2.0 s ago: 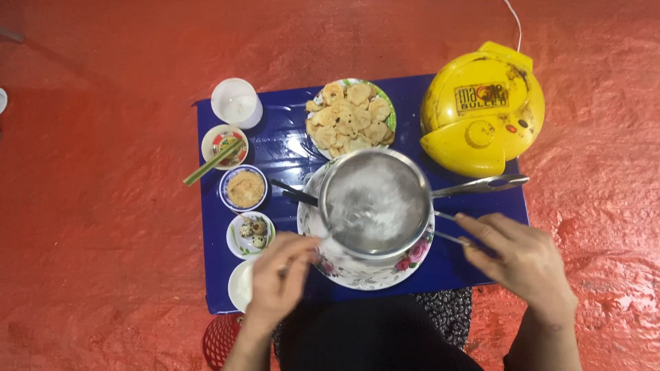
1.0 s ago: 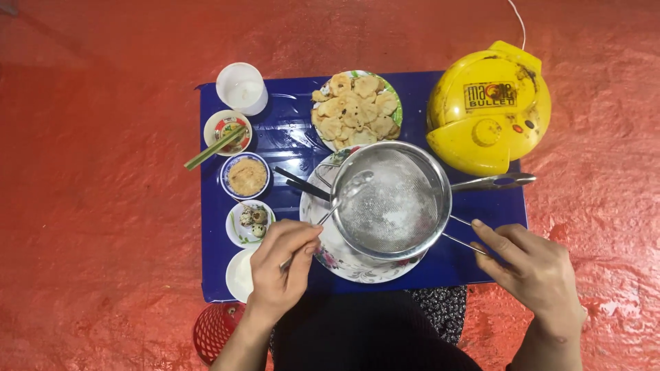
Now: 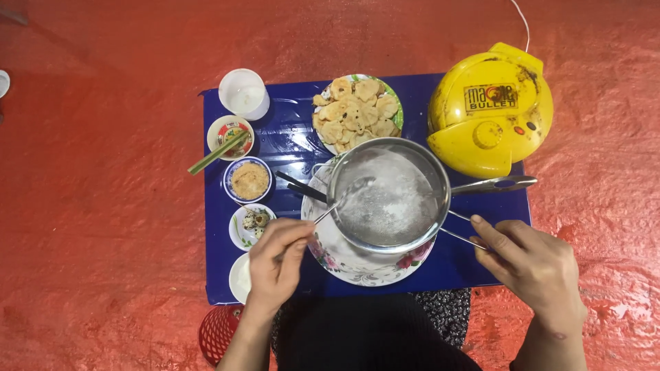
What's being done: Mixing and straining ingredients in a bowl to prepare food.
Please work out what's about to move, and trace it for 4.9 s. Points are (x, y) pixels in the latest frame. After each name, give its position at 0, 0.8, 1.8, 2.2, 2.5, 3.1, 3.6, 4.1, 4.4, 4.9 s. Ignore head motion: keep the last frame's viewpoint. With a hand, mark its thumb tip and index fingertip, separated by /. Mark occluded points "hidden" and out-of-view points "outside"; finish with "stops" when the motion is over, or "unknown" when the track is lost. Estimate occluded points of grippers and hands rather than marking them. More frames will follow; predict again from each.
metal mesh strainer: (390, 196) (388, 197) (401, 179) (391, 182) (397, 180) (402, 185) (394, 202) (390, 212) (410, 216) (438, 180)
metal spoon: (326, 214) (332, 224) (329, 221) (354, 231) (351, 230) (360, 240) (348, 237) (328, 222) (298, 211) (298, 212)
left hand: (306, 246)/(315, 233) (312, 247)/(320, 233) (312, 250)/(321, 238) (329, 259)/(336, 247) (324, 258)/(334, 248) (333, 269)/(343, 258) (323, 257)/(332, 244) (302, 242)/(314, 228) (228, 228)/(245, 217) (242, 221)/(256, 209)
right hand: (477, 243)/(474, 220) (475, 238)/(473, 217) (491, 227)/(492, 207) (483, 229)/(485, 208) (485, 228)/(489, 208) (488, 233)/(489, 212) (479, 243)/(477, 219) (475, 253)/(471, 225) (485, 253)/(474, 232) (494, 251)/(476, 235)

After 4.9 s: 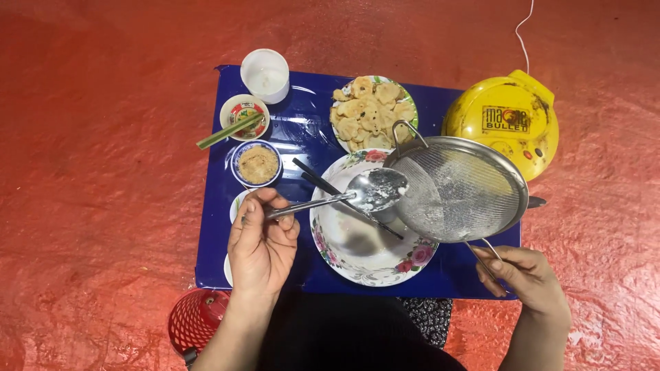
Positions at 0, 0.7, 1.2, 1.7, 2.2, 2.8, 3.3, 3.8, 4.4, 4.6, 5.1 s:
metal mesh strainer: (457, 190) (319, 258) (230, 274) (237, 266) (243, 265) (251, 260) stops
metal spoon: (325, 201) (188, 306) (190, 298) (197, 288) (203, 278) stops
pair of black chopsticks: (345, 202) (345, 202) (345, 202) (345, 202) (345, 202) (345, 202) (345, 202) (415, 226) (388, 234) (376, 234) (391, 229)
long-handled metal ladle: (535, 202) (535, 202) (535, 202) (535, 202) (535, 202) (535, 202) (535, 202) (456, 216) (472, 235) (481, 227) (453, 233)
left hand: (254, 204)/(270, 194) (77, 321)/(110, 311) (132, 285)/(161, 276) (154, 268)/(179, 264) (160, 263)/(168, 255) (110, 263)/(97, 257) (315, 165)/(306, 142) (395, 238)/(400, 228) (356, 263)/(354, 258) (347, 262)/(347, 258) (376, 255)/(368, 250)
right hand: (491, 266)/(476, 249) (420, 286)/(416, 262) (331, 283)/(322, 263) (332, 281)/(325, 261) (331, 279)/(324, 258) (404, 268)/(413, 263) (523, 222)/(535, 224) (490, 202)/(481, 219) (497, 254)/(487, 258) (498, 254)/(494, 258) (458, 270)/(459, 267)

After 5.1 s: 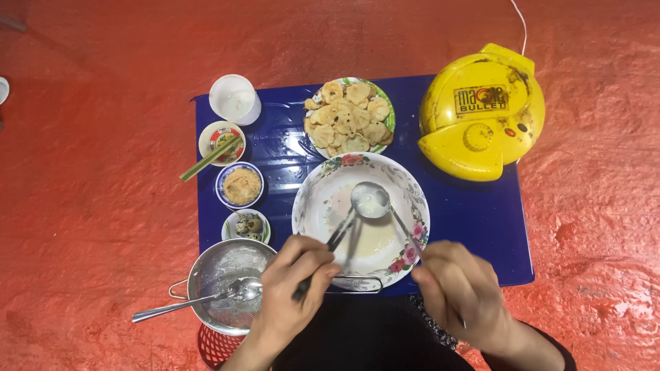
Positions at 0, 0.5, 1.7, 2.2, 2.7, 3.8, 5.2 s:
pair of black chopsticks: (332, 244) (341, 242) (143, 300) (178, 239) (191, 226) (174, 238) (326, 256)
long-handled metal ladle: (407, 235) (408, 213) (439, 224) (445, 220) (439, 218) (439, 217) (413, 215)
left hand: (336, 267)/(333, 261) (351, 273)/(346, 258) (90, 329)/(132, 310) (150, 245)/(157, 247) (174, 225)/(177, 231) (138, 248)/(142, 256) (317, 252)/(322, 251)
right hand: (423, 271)/(427, 267) (419, 207)/(434, 223) (494, 227)/(491, 234) (506, 215)/(503, 227) (491, 204)/(490, 225) (482, 209)/(482, 221) (449, 220)/(448, 228)

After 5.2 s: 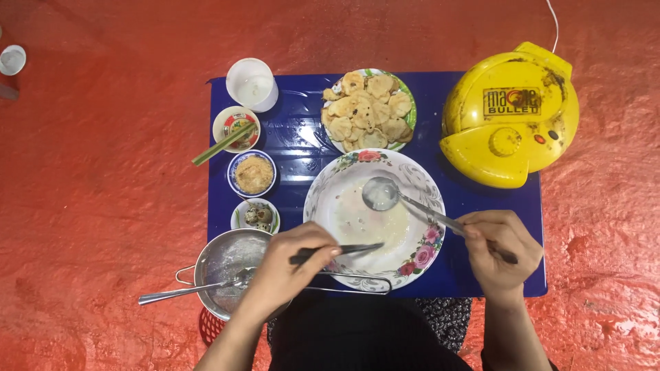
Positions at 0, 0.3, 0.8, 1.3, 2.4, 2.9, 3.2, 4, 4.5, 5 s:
pair of black chopsticks: (338, 250) (335, 252) (347, 237) (350, 232) (360, 225) (356, 231) (353, 226) (341, 222) (337, 219) (336, 215)
long-handled metal ladle: (435, 216) (442, 218) (426, 212) (397, 200) (423, 177) (415, 190) (396, 204) (414, 215) (415, 213) (393, 195)
left hand: (332, 246)/(336, 245) (329, 254)/(334, 252) (342, 252)/(346, 247) (349, 234)/(353, 238) (358, 232)/(361, 237) (343, 230)/(347, 236) (343, 230)/(346, 237) (333, 222)/(336, 235) (325, 214)/(332, 228) (331, 218)/(336, 228)
right hand: (473, 225)/(470, 232) (477, 226)/(476, 239) (424, 188)/(451, 212) (391, 132)/(405, 164) (447, 85)/(444, 133) (432, 109)/(433, 150) (399, 160)/(413, 188) (429, 247)/(438, 248) (436, 227)/(438, 242) (404, 149)/(415, 180)

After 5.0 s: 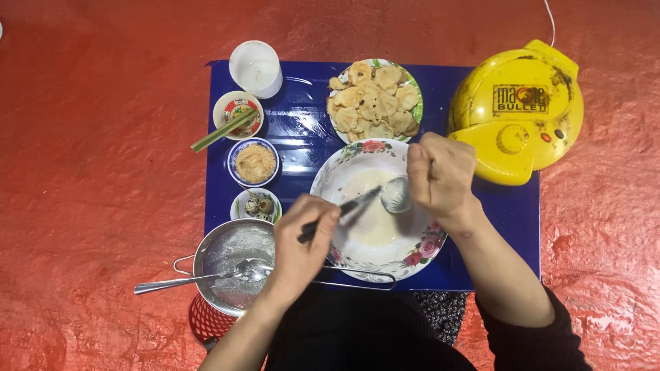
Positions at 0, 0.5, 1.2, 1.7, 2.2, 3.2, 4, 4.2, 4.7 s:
pair of black chopsticks: (342, 210) (347, 210) (368, 225) (354, 217) (355, 223) (366, 232) (321, 228) (320, 229) (330, 244)
long-handled metal ladle: (404, 192) (403, 193) (413, 190) (416, 191) (414, 194) (409, 192) (414, 171) (430, 178) (461, 200)
left hand: (337, 213)/(341, 224) (348, 220)/(351, 225) (371, 239)/(369, 233) (360, 233)/(358, 231) (354, 232)/(353, 235) (367, 249)/(364, 242) (313, 249)/(315, 240) (304, 249)/(311, 240) (334, 269)/(333, 253)
right hand: (418, 146)/(426, 178) (414, 130)/(417, 164) (422, 113)/(434, 149) (431, 116)/(440, 151) (424, 167)/(438, 190) (411, 140)/(426, 169) (433, 117)/(430, 146) (486, 167)/(451, 175) (556, 185)/(500, 194)

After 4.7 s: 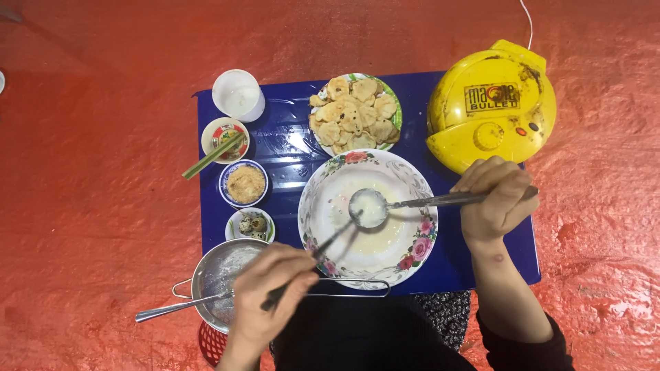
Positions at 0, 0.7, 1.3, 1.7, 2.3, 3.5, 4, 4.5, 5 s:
pair of black chopsticks: (316, 255) (331, 248) (318, 248) (339, 248) (326, 262) (305, 249) (315, 257) (324, 254) (313, 232)
long-handled metal ladle: (438, 200) (434, 192) (443, 200) (445, 212) (456, 206) (462, 206) (466, 204) stops
left hand: (322, 278)/(320, 263) (328, 270)/(328, 261) (323, 275)/(323, 262) (341, 287)/(337, 268) (336, 307)/(334, 283) (288, 295)/(294, 263) (297, 303)/(302, 270) (302, 302)/(306, 266) (269, 247)/(287, 234)
right hand: (522, 177)/(476, 190) (524, 144)/(481, 169) (552, 208)/(495, 199) (538, 230)/(482, 220) (544, 157)/(496, 186) (600, 224)/(527, 211) (607, 207)/(536, 204) (611, 201)/(540, 202) (607, 200)/(536, 206)

